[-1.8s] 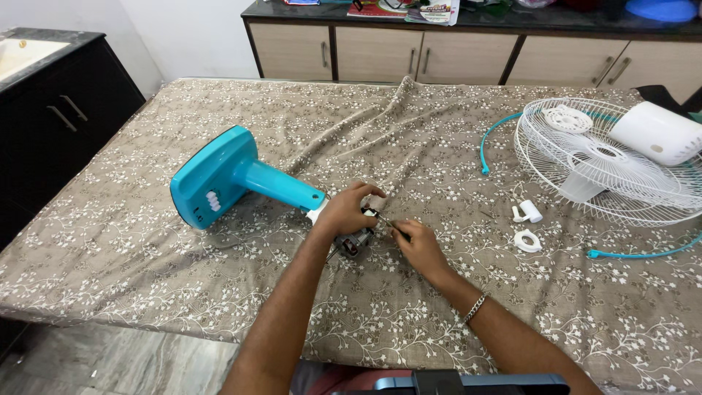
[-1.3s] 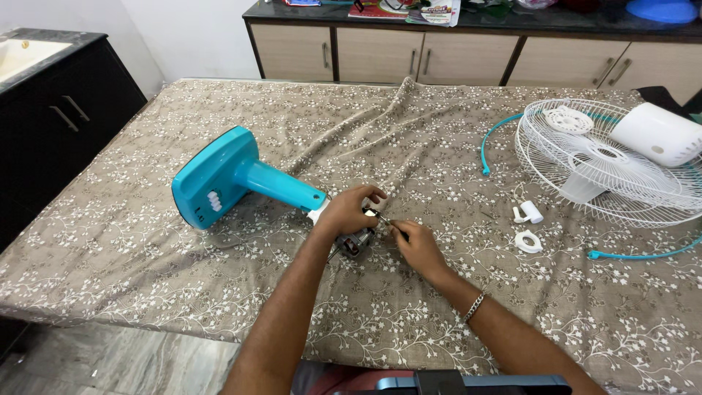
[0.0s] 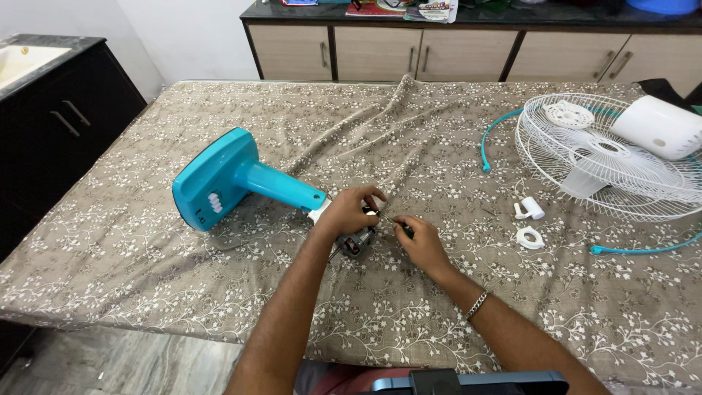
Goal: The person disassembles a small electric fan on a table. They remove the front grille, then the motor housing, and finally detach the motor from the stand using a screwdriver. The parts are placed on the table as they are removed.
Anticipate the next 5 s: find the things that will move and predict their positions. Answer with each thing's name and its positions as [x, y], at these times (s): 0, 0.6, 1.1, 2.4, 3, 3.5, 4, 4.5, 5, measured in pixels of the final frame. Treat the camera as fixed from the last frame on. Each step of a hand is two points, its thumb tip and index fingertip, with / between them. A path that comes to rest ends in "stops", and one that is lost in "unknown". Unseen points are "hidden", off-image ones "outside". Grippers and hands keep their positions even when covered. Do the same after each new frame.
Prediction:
left hand: [373, 221]/[382, 199] [372, 222]/[382, 200] [373, 222]/[382, 200] [375, 222]/[386, 197] [374, 222]/[385, 197] [375, 223]/[383, 196] [374, 222]/[382, 197] [375, 219]/[380, 193] [368, 197]/[378, 189]

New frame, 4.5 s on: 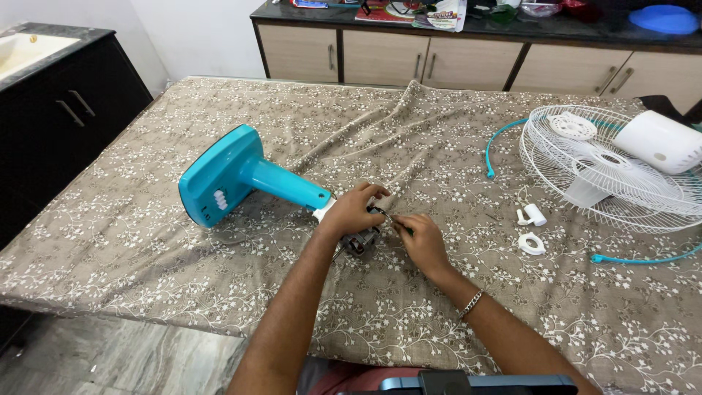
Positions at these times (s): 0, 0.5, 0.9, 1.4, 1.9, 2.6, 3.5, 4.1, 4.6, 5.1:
green-handled screwdriver: [400, 224] [398, 224] [398, 223] [403, 217] [414, 196] [406, 179] [395, 188] [387, 191] [412, 185] [396, 209]
left hand: [380, 220]/[385, 195] [374, 198]/[383, 191] [373, 199]/[382, 191] [373, 204]/[381, 194] [373, 206]/[381, 194] [372, 202]/[370, 183] [373, 203]/[370, 180] [375, 205]/[372, 183] stops
right hand: [397, 226]/[394, 217] [395, 223]/[394, 225] [395, 225]/[392, 216] [397, 222]/[396, 214] [414, 203]/[406, 187] [415, 160]/[409, 170] [416, 168]/[397, 178] [397, 165]/[387, 175] [398, 188]/[399, 194] [380, 226]/[388, 216]

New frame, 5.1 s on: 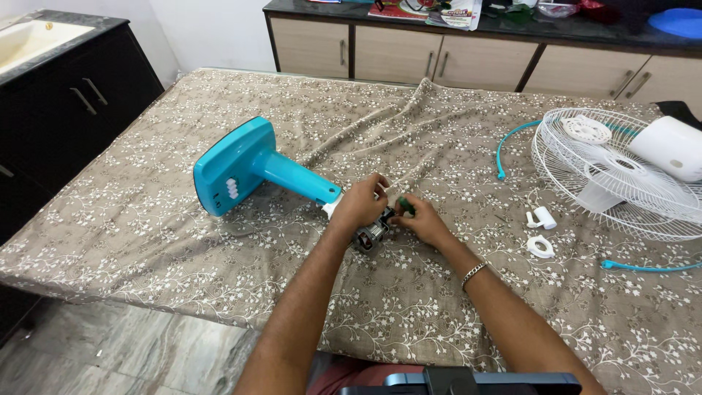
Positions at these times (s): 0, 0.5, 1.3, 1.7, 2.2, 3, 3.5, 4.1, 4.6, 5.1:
green-handled screwdriver: [406, 206] [408, 212] [408, 215] [414, 212] [433, 212] [471, 218] [506, 199] [515, 205] [520, 201] [431, 222]
small black gearbox cover: [388, 215] [388, 216] [390, 218] [394, 220] [415, 219] [448, 217] [499, 194] [489, 207] stops
left hand: [383, 199]/[383, 185] [383, 200]/[384, 186] [383, 200]/[385, 189] [390, 204]/[389, 193] [418, 230]/[409, 220] [440, 215]/[436, 212] [393, 202]/[389, 194] [355, 183]/[352, 182] [303, 205]/[298, 205] [338, 199]/[335, 202]
right hand: [389, 223]/[398, 213] [397, 220]/[393, 213] [397, 223]/[402, 219] [403, 222]/[406, 216] [424, 220]/[425, 210] [451, 222]/[450, 222] [502, 206]/[505, 197] [508, 212]/[513, 207] [507, 206]/[514, 205] [414, 228]/[421, 227]

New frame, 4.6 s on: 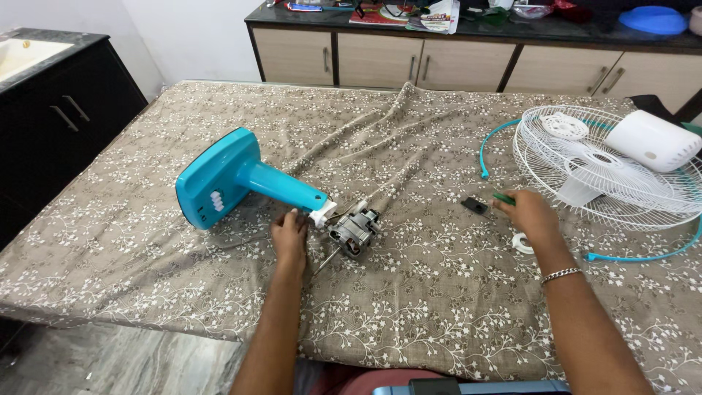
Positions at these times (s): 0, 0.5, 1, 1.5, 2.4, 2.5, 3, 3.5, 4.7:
green-handled screwdriver: [506, 199] [419, 222] [386, 224] [387, 230] [426, 211] [427, 210] [446, 199] [441, 212] [503, 197]
white plastic gear shaft: hidden hidden hidden hidden [402, 205] [403, 206] [417, 196] [432, 212] hidden
left hand: [292, 211]/[288, 211] [327, 203]/[324, 206] [355, 205]/[348, 195] [371, 206]/[368, 201] [398, 212]/[399, 195] [399, 211]/[400, 198] [396, 209]/[395, 197] [402, 217]/[403, 199] [402, 214]/[400, 201]
right hand: [492, 205]/[500, 203] [403, 229]/[409, 228] [382, 231]/[383, 233] [384, 237]/[385, 230] [413, 215]/[416, 212] [413, 214]/[414, 209] [435, 196]/[427, 202] [443, 194]/[429, 202] [491, 207]/[502, 196]

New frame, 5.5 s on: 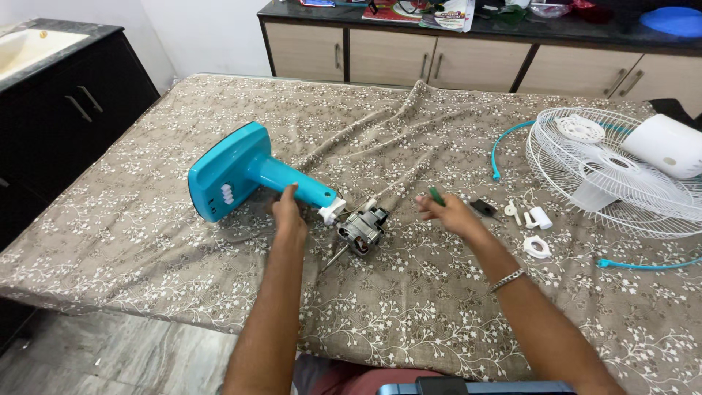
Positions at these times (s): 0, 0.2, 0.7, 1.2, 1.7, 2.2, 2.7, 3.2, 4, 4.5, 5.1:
teal fan stand with motor: [276, 174] [274, 174] [271, 175] [261, 152] [318, 153] [353, 200] [322, 214] [294, 184] [297, 215] [283, 204] [278, 204]
green-handled screwdriver: [438, 197] [399, 206] [390, 209] [400, 198] [424, 182] [427, 196] [421, 199] [413, 207] [419, 211] [435, 204] [426, 214]
left hand: [294, 184]/[285, 188] [304, 182]/[307, 186] [309, 178]/[304, 180] [304, 161]/[303, 159] [359, 169]/[348, 152] [354, 219]/[350, 189] [359, 221]/[354, 194] [328, 190]/[321, 174] [371, 207]/[373, 203] [380, 215]/[373, 202] [377, 204]/[366, 188]
right hand: [420, 199]/[420, 211] [384, 206]/[388, 220] [376, 215]/[381, 229] [382, 218]/[381, 209] [405, 201]/[408, 169] [417, 205]/[417, 179] [415, 208]/[417, 185] [405, 216]/[409, 190] [405, 216]/[409, 194] [405, 208]/[414, 189] [402, 216]/[408, 207]

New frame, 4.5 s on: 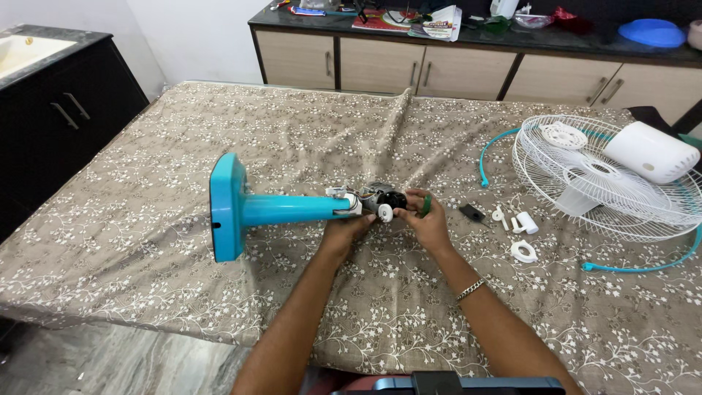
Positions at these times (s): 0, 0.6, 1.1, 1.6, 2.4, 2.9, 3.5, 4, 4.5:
teal fan stand with motor: [274, 210] [268, 210] [258, 190] [261, 215] [256, 203] [259, 198] [259, 198] [263, 204] [262, 204]
green-handled screwdriver: [426, 206] [417, 217] [417, 216] [418, 218] [430, 221] [410, 229] [414, 218] [406, 219] [406, 219]
left hand: [371, 219]/[364, 206] [368, 208]/[357, 192] [352, 198]/[348, 195] [382, 226]/[367, 222] [356, 208]/[354, 209] [356, 204]/[355, 204] [360, 196]/[354, 202] stops
right hand: [396, 211]/[404, 192] [394, 219]/[399, 211] [402, 214]/[400, 211] [399, 218]/[404, 219] [429, 212]/[419, 221] [396, 228]/[396, 223] [404, 221]/[410, 212] [396, 221]/[404, 214] [398, 221]/[409, 212]

